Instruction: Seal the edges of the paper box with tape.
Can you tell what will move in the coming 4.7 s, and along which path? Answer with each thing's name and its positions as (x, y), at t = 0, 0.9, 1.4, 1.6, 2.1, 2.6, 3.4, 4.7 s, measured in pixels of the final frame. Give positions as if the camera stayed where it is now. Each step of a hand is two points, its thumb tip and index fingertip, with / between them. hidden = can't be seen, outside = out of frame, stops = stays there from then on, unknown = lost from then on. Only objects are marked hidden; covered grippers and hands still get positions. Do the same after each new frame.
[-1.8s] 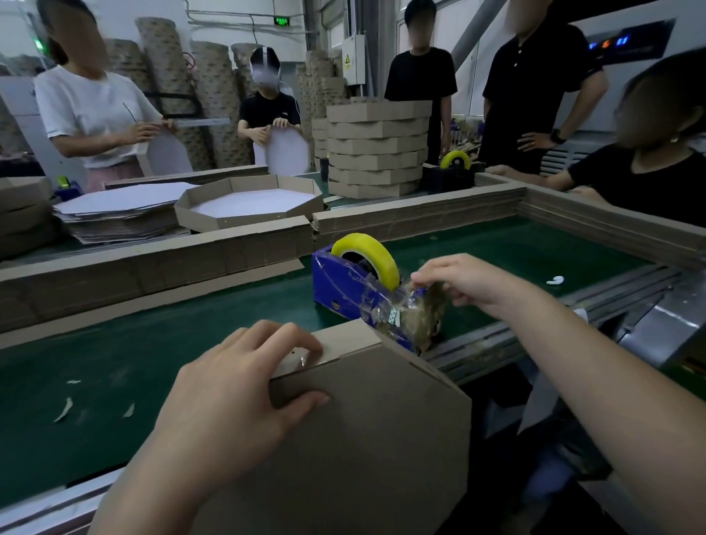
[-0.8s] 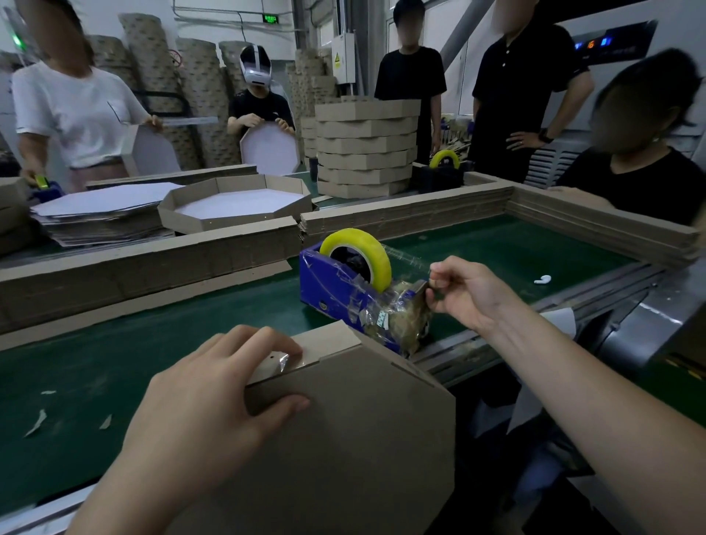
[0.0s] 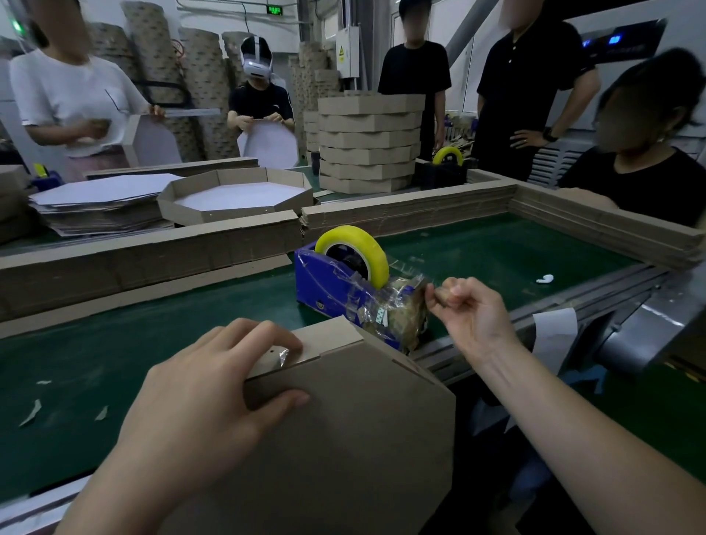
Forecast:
octagonal cardboard box: (325, 439) (323, 448) (326, 465) (337, 470) (352, 471) (356, 475) (358, 476) (361, 462)
piece of clear tape: (415, 278) (431, 287) (318, 299) (322, 296) (344, 282) (366, 366) (363, 376) (359, 367)
left hand: (308, 405)/(298, 359) (304, 405)/(318, 349) (309, 424)/(312, 369) (349, 418)/(347, 360) (347, 431)/(344, 372) (346, 440)/(339, 374) (343, 436)/(356, 376) (342, 419)/(349, 364)
right hand: (446, 288)/(469, 297) (441, 293)/(450, 301) (325, 340)/(314, 307) (328, 347)/(316, 304) (350, 292)/(343, 298) (375, 363)/(384, 378) (360, 369)/(405, 392) (401, 276)/(405, 280)

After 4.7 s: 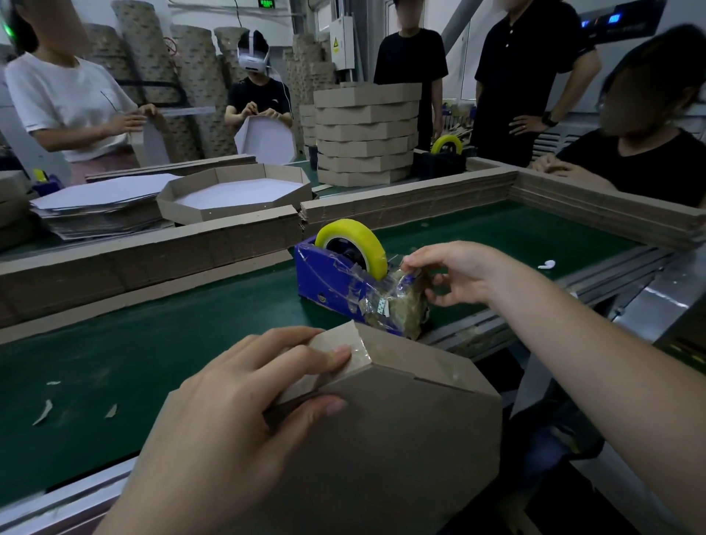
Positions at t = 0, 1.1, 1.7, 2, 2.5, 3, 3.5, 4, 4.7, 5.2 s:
octagonal cardboard box: (364, 447) (366, 439) (365, 446) (358, 448) (354, 451) (352, 455) (352, 453) (342, 461) (311, 471) hidden
piece of clear tape: (360, 355) (359, 350) (362, 352) (357, 350) (348, 360) (345, 362) (347, 362) (331, 369) hidden hidden
piece of clear tape: hidden (388, 266) (410, 308) (435, 308) (339, 325) (347, 337) (340, 338) (330, 343) hidden hidden
left hand: (344, 406)/(350, 353) (346, 401)/(351, 349) (346, 403)/(353, 353) (340, 404)/(335, 357) (334, 415)/(313, 366) (334, 424)/(320, 343) (327, 411)/(332, 347) (318, 431)/(340, 332) (280, 420)/(274, 371) unknown
right hand: (401, 266)/(405, 270) (393, 275)/(400, 277) (417, 299)/(430, 310) (433, 298)/(445, 314) (341, 320)/(354, 333) (352, 329)/(367, 345) (341, 337)/(372, 356) (332, 343)/(399, 350) (290, 423)/(257, 343) unknown

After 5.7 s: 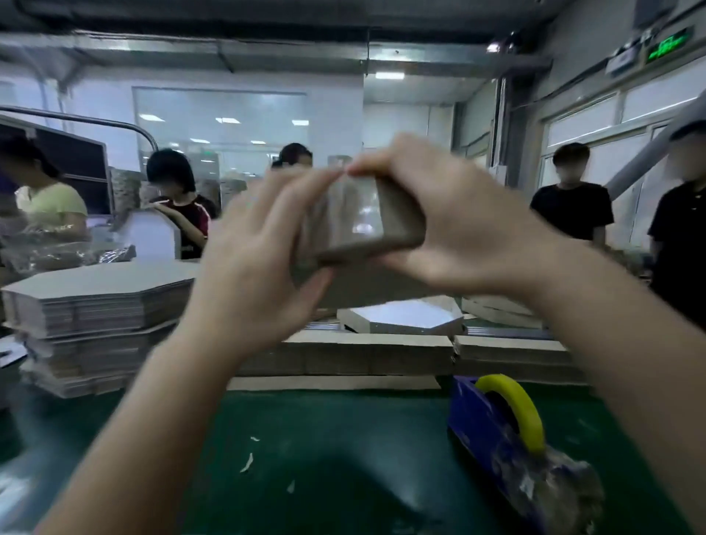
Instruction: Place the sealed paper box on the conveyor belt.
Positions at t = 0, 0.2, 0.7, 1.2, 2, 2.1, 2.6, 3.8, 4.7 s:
octagonal cardboard box: (364, 248) (355, 291) (394, 275) (405, 301) (398, 278) (406, 296) (410, 299) (402, 295) (404, 299)
left hand: (331, 261)/(328, 166) (333, 305)/(329, 248) (320, 307)/(323, 286) (298, 312)/(306, 302) (306, 319)/(315, 308) (306, 319)/(315, 309) (306, 324)/(314, 314) (310, 330)/(317, 321) (309, 334)/(316, 325)
right hand: (360, 253)/(348, 160) (371, 306)/(352, 249) (386, 297)/(374, 271) (367, 307)/(371, 289) (371, 299)/(367, 283) (367, 310)/(365, 294) (360, 310)/(366, 296) (393, 322)/(395, 311) (391, 317)/(392, 312)

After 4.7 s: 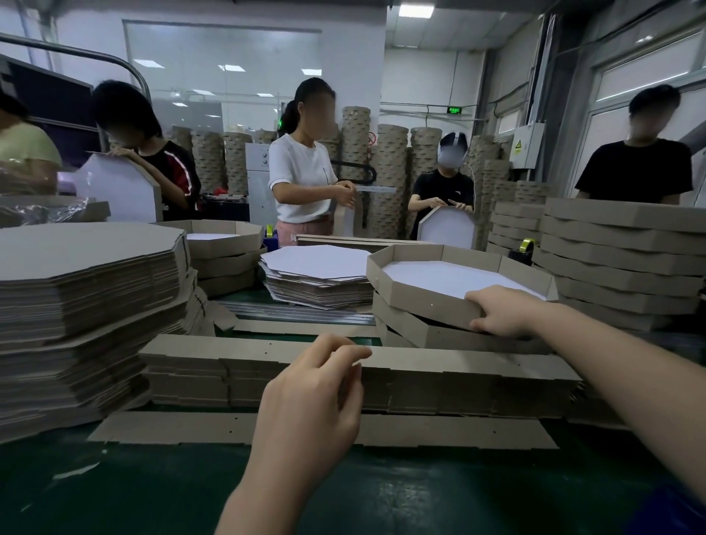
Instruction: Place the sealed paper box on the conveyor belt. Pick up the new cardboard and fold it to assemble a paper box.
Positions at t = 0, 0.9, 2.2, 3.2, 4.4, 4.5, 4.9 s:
octagonal cardboard sheet: (77, 247) (35, 247) outside outside outside outside outside
creased cardboard strip: hidden (343, 350) (343, 350) (343, 350) (460, 361) (487, 377) outside
left hand: (358, 374)/(372, 358) (115, 263)/(95, 243) (66, 496)/(47, 430) (486, 491)/(476, 491) (420, 404)/(425, 381) (450, 421)/(469, 385) unknown
right hand: (468, 322)/(471, 315) (299, 362)/(281, 340) unknown

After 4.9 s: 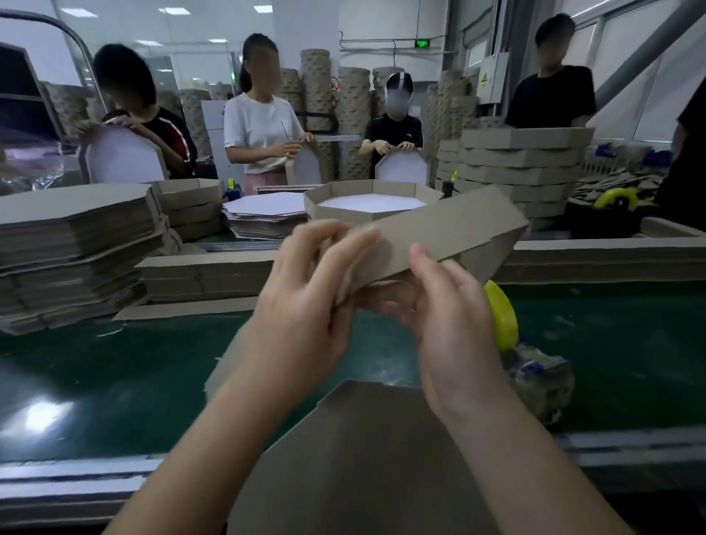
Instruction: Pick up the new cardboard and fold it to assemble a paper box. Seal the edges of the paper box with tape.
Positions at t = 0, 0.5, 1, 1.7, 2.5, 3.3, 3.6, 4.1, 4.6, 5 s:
octagonal cardboard sheet: (359, 469) (359, 469) (359, 469) (359, 469) (359, 469) (447, 532) outside outside outside outside
creased cardboard strip: (408, 243) (503, 280) (510, 331) (528, 328) (550, 378) (472, 405) (453, 409) (442, 414) (460, 430) (466, 431)
left hand: (345, 284)/(364, 227) (300, 365)/(313, 309) (350, 357)/(361, 303) (426, 355)/(430, 292) (457, 384)/(471, 323) (426, 459)/(360, 397) (427, 471)/(363, 387) (407, 466)/(404, 392) (440, 458)/(461, 425) (426, 453)/(451, 417)
right hand: (406, 246)/(371, 257) (642, 230)/(602, 250) (666, 319)/(605, 378) (537, 360)/(522, 281) (603, 433)/(562, 338) (516, 441)/(492, 378) (490, 441)/(468, 379) (472, 459)/(443, 386) (469, 429)/(430, 400) (468, 448)/(430, 390)

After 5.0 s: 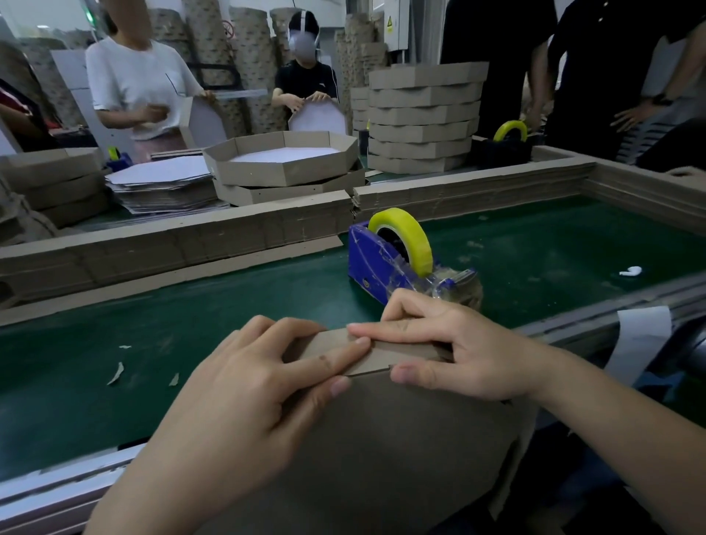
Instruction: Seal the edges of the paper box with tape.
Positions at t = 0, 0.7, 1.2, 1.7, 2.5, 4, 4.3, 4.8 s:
octagonal cardboard sheet: (364, 458) (369, 460) (368, 453) (370, 446) (372, 446) (357, 460) (354, 461) (361, 468)
creased cardboard strip: (388, 353) (407, 346) (406, 344) (410, 340) (412, 339) (417, 343) stops
piece of clear tape: hidden hidden (441, 269) (450, 256) (481, 291) (376, 368) (377, 375) (380, 370)
left hand: (343, 378)/(368, 341) (356, 371)/(375, 341) (356, 371)/(374, 341) (358, 366)/(375, 340) (365, 368)/(365, 353) (355, 381)/(372, 354) (352, 377)/(389, 352) (375, 363)/(394, 355)
right hand: (386, 365)/(347, 321) (452, 246)/(448, 272) (444, 271)/(443, 276) (462, 264)/(466, 271) (479, 298)/(493, 315) (394, 380)/(356, 380) (393, 392)/(357, 394) (375, 385)/(365, 408)

